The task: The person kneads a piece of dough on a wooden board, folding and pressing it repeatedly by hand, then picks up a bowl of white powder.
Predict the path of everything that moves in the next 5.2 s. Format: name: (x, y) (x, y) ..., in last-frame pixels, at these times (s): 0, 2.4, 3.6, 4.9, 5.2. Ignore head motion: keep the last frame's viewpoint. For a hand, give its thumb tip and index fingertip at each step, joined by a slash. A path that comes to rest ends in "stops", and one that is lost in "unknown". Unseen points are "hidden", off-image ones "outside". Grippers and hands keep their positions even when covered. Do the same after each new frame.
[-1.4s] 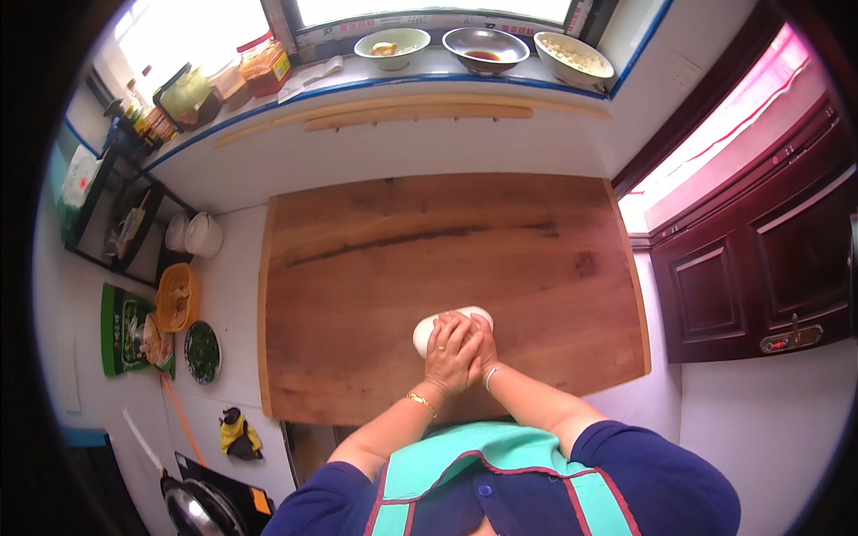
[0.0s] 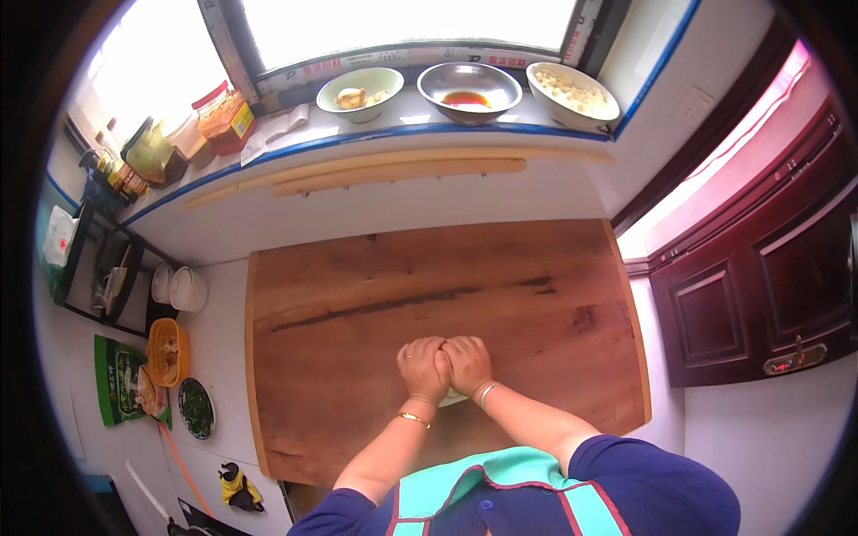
white dough: (449, 382) outside (441, 361) (443, 332) (457, 354)

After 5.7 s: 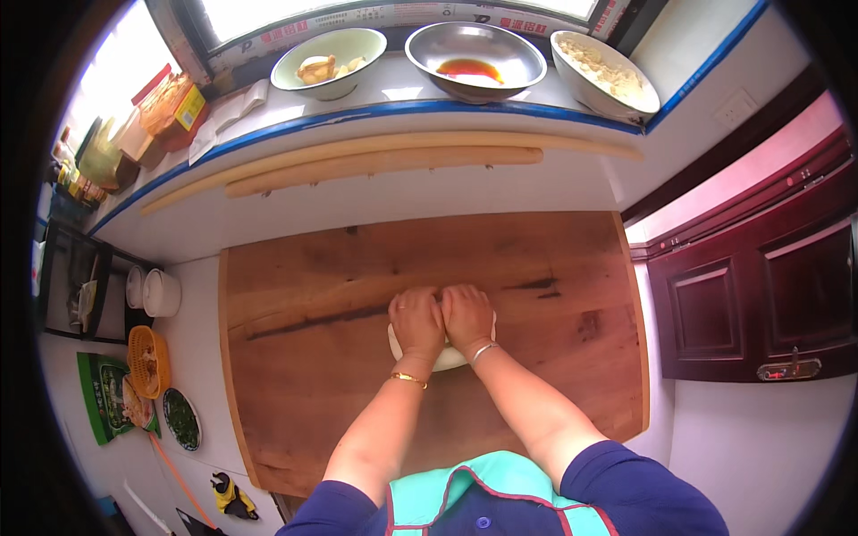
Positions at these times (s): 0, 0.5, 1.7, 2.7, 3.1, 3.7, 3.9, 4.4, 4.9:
white dough: (444, 340) (440, 325) (449, 389) (474, 404) (468, 379) (454, 350) (453, 374) (452, 397) (450, 392)
left hand: (431, 297)/(433, 290) (446, 299)/(443, 291) (463, 368)/(442, 337) (491, 454)/(486, 433) (479, 383)/(473, 360) (448, 309)/(442, 304) (454, 352)/(452, 348) (471, 412)/(460, 396) (449, 358)/(447, 351)
right hand: (444, 295)/(447, 299) (456, 300)/(456, 301) (494, 333)/(487, 331) (460, 441)/(461, 418) (455, 385)/(454, 372) (439, 327)/(439, 319) (459, 361)/(453, 357) (475, 413)/(469, 402) (456, 354)/(455, 355)

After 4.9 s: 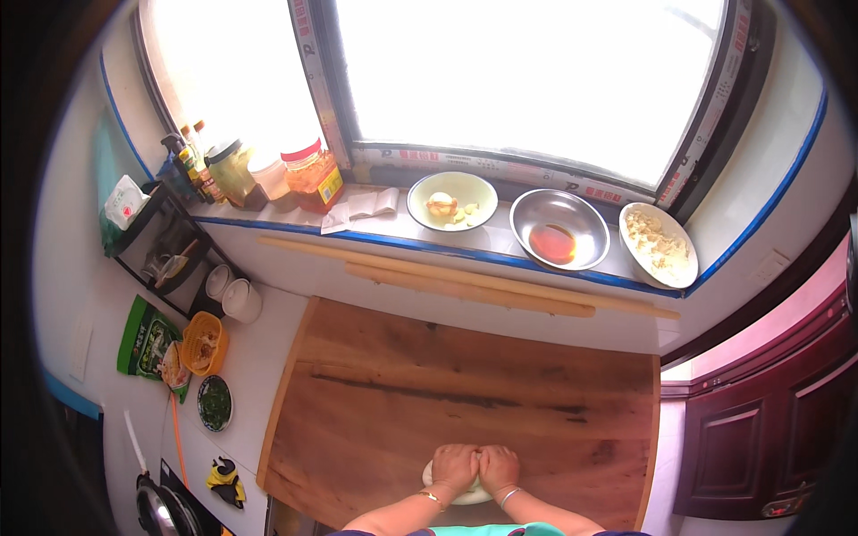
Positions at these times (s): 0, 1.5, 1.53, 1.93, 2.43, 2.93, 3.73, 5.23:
white dough: (465, 482) (466, 476) (465, 473) (465, 452) (445, 479) (433, 508) (438, 471) (437, 462)
left hand: (476, 455)/(476, 449) (474, 453)/(476, 443) (474, 450)/(475, 440) (477, 414)/(479, 410) (441, 447)/(439, 446) (431, 514)/(428, 498) (443, 437)/(442, 437) (425, 424)/(426, 427)
right hand: (483, 454)/(481, 454) (482, 448)/(478, 444) (480, 444)/(478, 442) (492, 406)/(490, 409) (470, 490)/(468, 489) (435, 519)/(433, 508) (458, 433)/(456, 431) (444, 425)/(446, 430)

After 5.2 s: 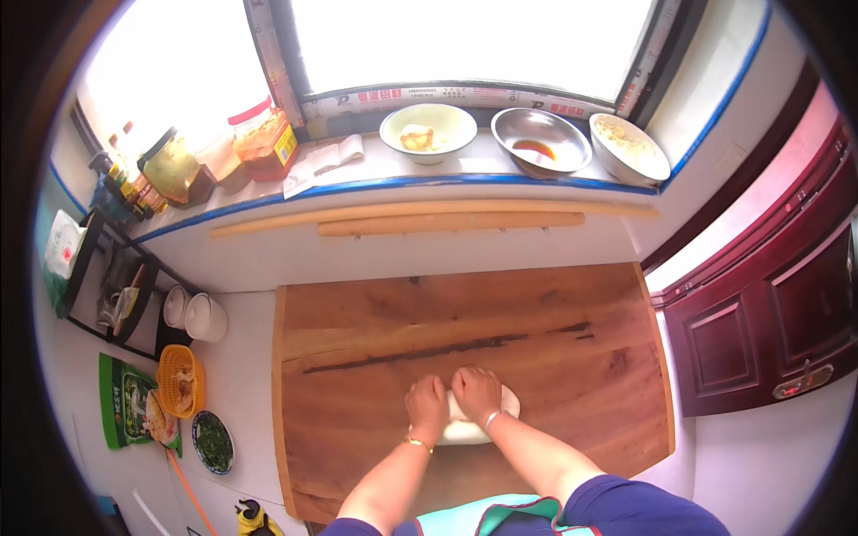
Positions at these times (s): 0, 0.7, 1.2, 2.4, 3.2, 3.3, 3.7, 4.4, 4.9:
white dough: (464, 417) (466, 445) (463, 412) (486, 458) (472, 454) (472, 449) (463, 437) (461, 466) (461, 445)
left hand: (438, 381)/(439, 385) (481, 464)/(488, 448) (474, 390)/(479, 383) (486, 475)/(458, 446) (463, 458)/(468, 441) (462, 441)/(466, 425) (453, 394)/(454, 386) (464, 454)/(461, 437) (458, 414)/(457, 403)
right hand: (459, 375)/(461, 380) (488, 457)/(492, 439) (489, 381)/(486, 383) (455, 411)/(459, 430) (445, 462)/(442, 441) (445, 448)/(445, 431) (441, 417)/(444, 412) (457, 462)/(456, 445) (454, 422)/(456, 416)

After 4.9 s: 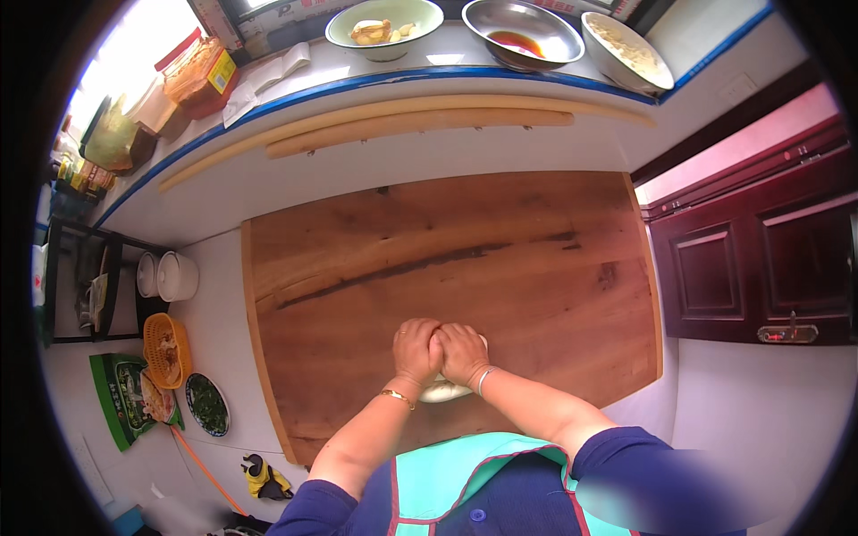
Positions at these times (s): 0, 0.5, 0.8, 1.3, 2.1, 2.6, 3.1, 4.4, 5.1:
white dough: (445, 371) (436, 364) (454, 378) (466, 393) (460, 356) (473, 365) (456, 323) (448, 379) (470, 382)
left hand: (439, 337)/(438, 325) (422, 322)/(411, 316) (452, 373)/(428, 348) (456, 408)/(439, 379) (452, 350)/(435, 310) (463, 381)/(445, 344) (447, 310)/(424, 294) (434, 371)/(414, 340) (464, 404)/(448, 361)
right hand: (436, 346)/(437, 339) (445, 326)/(443, 325) (458, 337)/(451, 328) (454, 412)/(451, 400) (446, 306)/(448, 309) (460, 374)/(462, 356) (442, 283)/(446, 285) (428, 342)/(431, 342) (460, 388)/(461, 366)

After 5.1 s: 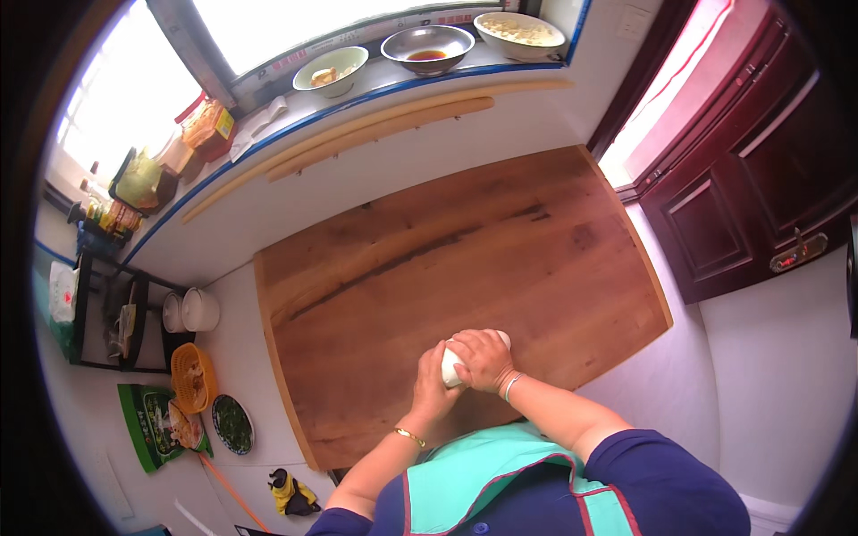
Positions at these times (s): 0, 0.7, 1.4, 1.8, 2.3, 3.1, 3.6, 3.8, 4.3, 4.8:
white dough: (466, 359) (463, 330) (458, 318) (459, 383) (474, 384) (444, 360) (458, 368) (451, 363) (466, 360) (443, 347)
left hand: (468, 385)/(443, 343) (459, 330)/(442, 291) (440, 317)/(421, 300) (438, 370)/(420, 353) (472, 404)/(455, 364) (439, 343)/(425, 327) (453, 385)/(430, 350) (435, 352)/(417, 331) (464, 384)/(446, 334) (426, 337)/(407, 316)
right hand: (456, 365)/(453, 342) (446, 292)/(452, 293) (430, 300)/(430, 297) (424, 351)/(431, 350) (457, 388)/(460, 370) (424, 311)/(428, 313) (440, 371)/(435, 356) (427, 331)/(426, 330) (455, 367)/(456, 343) (418, 311)/(420, 311)

